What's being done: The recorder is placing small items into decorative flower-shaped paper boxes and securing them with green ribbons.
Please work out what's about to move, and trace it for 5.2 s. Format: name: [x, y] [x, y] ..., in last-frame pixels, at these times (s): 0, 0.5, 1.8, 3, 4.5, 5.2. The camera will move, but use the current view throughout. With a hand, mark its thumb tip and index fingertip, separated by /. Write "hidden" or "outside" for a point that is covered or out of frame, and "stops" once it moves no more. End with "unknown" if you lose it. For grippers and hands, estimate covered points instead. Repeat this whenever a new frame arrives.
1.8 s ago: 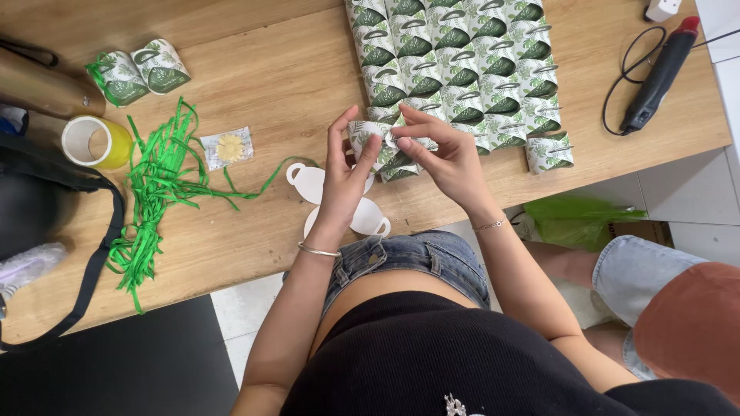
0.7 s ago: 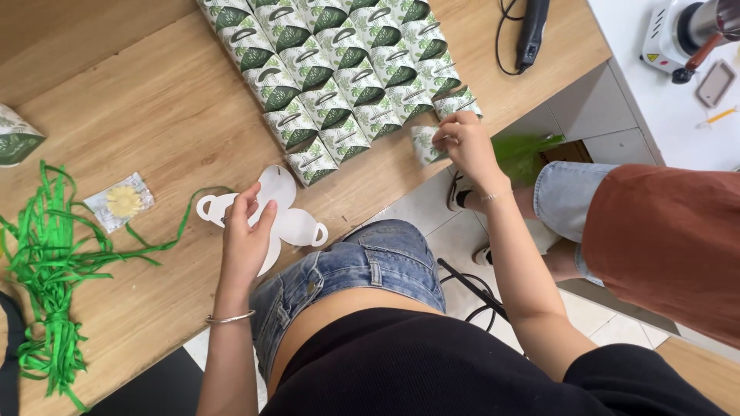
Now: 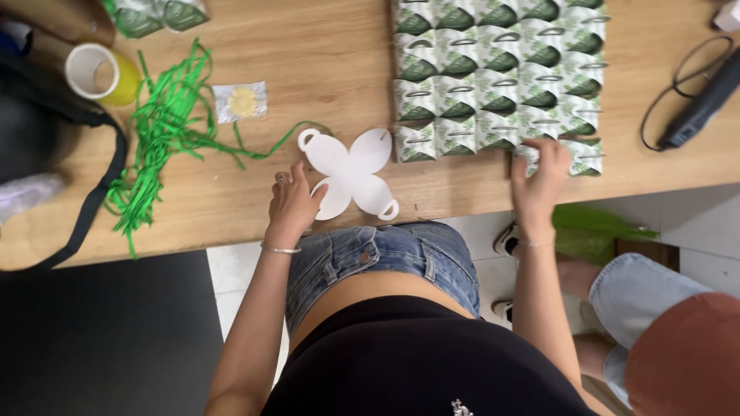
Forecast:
green and white folded paper box: [532, 159] [531, 144] stops
flower-shaped foldable paper box: [349, 174] [337, 179] [182, 200] [219, 149] [218, 165] [287, 185]
small wrapped yellow flower item: [240, 102] [240, 102] [220, 102] [184, 148] [198, 174] hidden
left hand: [327, 189]/[298, 164] [320, 175]/[313, 163] [166, 209]/[173, 205] [222, 154]/[224, 144] [211, 172]/[211, 159] [284, 191]/[289, 171]
right hand: [523, 160]/[527, 142] [376, 200]/[377, 182] [250, 120]/[249, 91] [225, 149]/[227, 135] [298, 179]/[273, 127] [276, 174]/[264, 170]

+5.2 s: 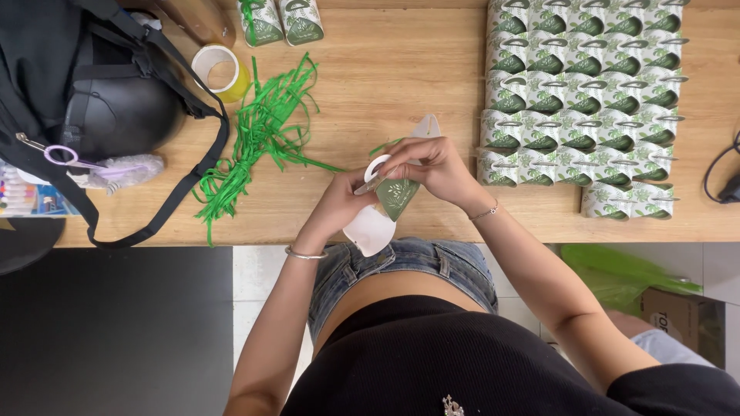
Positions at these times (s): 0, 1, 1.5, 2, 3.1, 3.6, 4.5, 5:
flower-shaped foldable paper box: [391, 191] [405, 169] [407, 175] [399, 169] [394, 169] [390, 172] [387, 172] [388, 180]
left hand: [380, 197]/[388, 178] [371, 158]/[391, 143] [394, 175]/[394, 166] [392, 174]/[390, 171] [354, 153]/[368, 134] [378, 166]/[374, 144] [395, 169]/[377, 139] [365, 160]/[364, 146]
right hand: [389, 178]/[381, 172] [411, 151]/[415, 144] [413, 162]/[418, 147] [401, 177]/[398, 164] [468, 151]/[483, 94] [411, 188]/[406, 145] [403, 178]/[400, 168] [410, 183]/[409, 160]

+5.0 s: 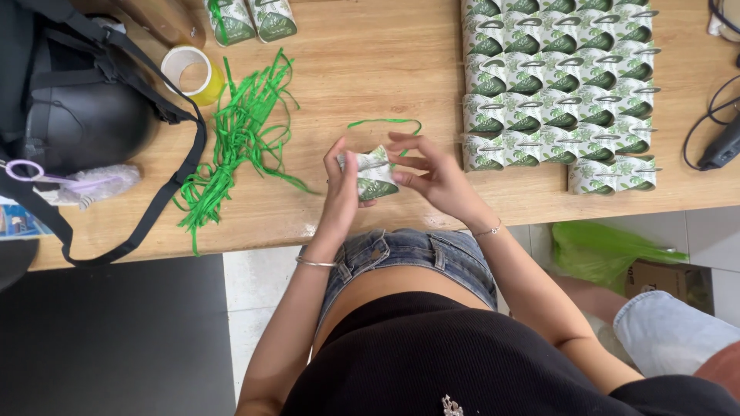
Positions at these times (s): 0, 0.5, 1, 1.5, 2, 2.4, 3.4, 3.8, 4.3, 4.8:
flower-shaped foldable paper box: [372, 173] [400, 142] [419, 86] [421, 66] [421, 66] [423, 66] [224, 83] [261, 138] [392, 175] [387, 178]
single green ribbon strand: [399, 121] [399, 121] [399, 121] [400, 113] [459, 152] [480, 151] [369, 152] [438, 159] [444, 148] [400, 170]
left hand: [347, 154]/[346, 140] [348, 195]/[332, 166] [369, 193]/[365, 176] [391, 202]/[400, 197] [418, 113]/[415, 96] [419, 53]/[420, 46] [198, 71]/[186, 68] [257, 130]/[248, 134] [393, 180]/[379, 177] [385, 173]/[382, 152]
right hand: [394, 175]/[392, 152] [419, 136]/[416, 132] [436, 87]/[437, 74] [396, 202]/[387, 172] [447, 156]/[443, 156] [475, 163]/[473, 162] [363, 120]/[357, 119] [479, 116]/[477, 111] [405, 166]/[390, 135] [412, 157]/[411, 127]

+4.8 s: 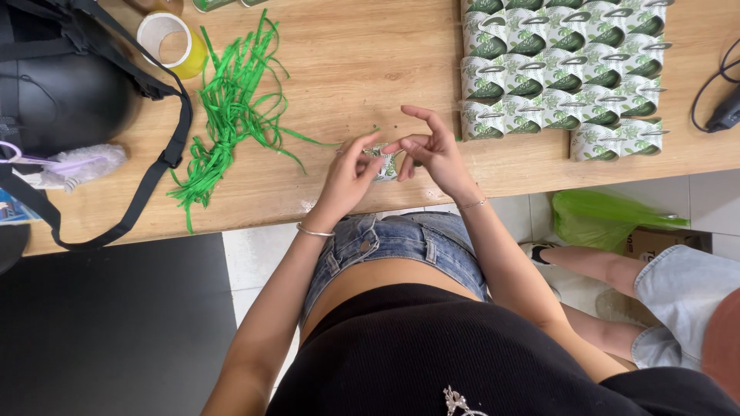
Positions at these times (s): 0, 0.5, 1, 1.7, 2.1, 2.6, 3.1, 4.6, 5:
single green ribbon strand: [393, 159] [402, 174] [397, 179] [383, 166] [368, 159] [376, 153] [391, 135] [386, 145] [384, 143]
left hand: [379, 159]/[374, 137] [392, 153]/[396, 151] [370, 159]/[366, 158] [352, 156]/[346, 158] [290, 135]/[290, 137] [338, 139]/[333, 119] [366, 127]/[366, 123] [388, 150]/[380, 137] [384, 138]/[372, 129]
right hand: [405, 142]/[404, 111] [410, 144]/[405, 120] [406, 152]/[405, 152] [395, 165]/[394, 166] [428, 173]/[431, 177] [422, 143]/[422, 152] [413, 129]/[398, 122] [393, 158]/[394, 153] [394, 150]/[395, 151]

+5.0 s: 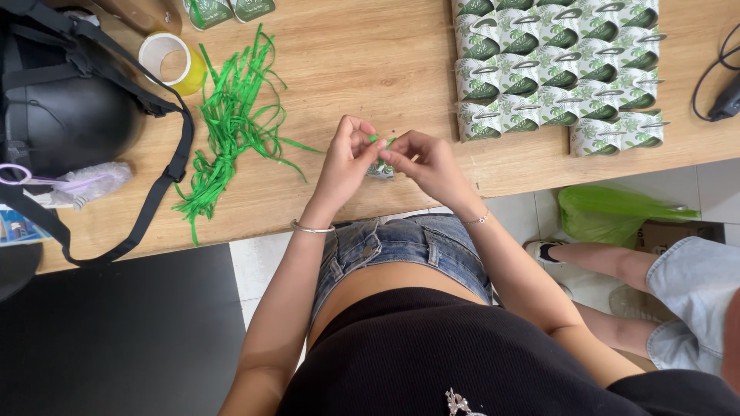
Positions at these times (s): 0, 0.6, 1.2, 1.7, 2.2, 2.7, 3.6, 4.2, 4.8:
left hand: [382, 142]/[369, 133] [301, 150]/[288, 147] [292, 158]/[285, 154] [372, 162]/[368, 146] [359, 162]/[353, 164] [365, 144]/[373, 141] [378, 149]/[373, 143] [372, 150]/[369, 132] [377, 151]/[371, 148]
right hand: [391, 153]/[393, 154] [460, 168]/[462, 175] [456, 144]/[465, 147] [383, 161]/[386, 149] [398, 155]/[400, 155] [388, 141]/[385, 143] [386, 142]/[379, 138] [379, 153]/[375, 149] [382, 144]/[381, 147]

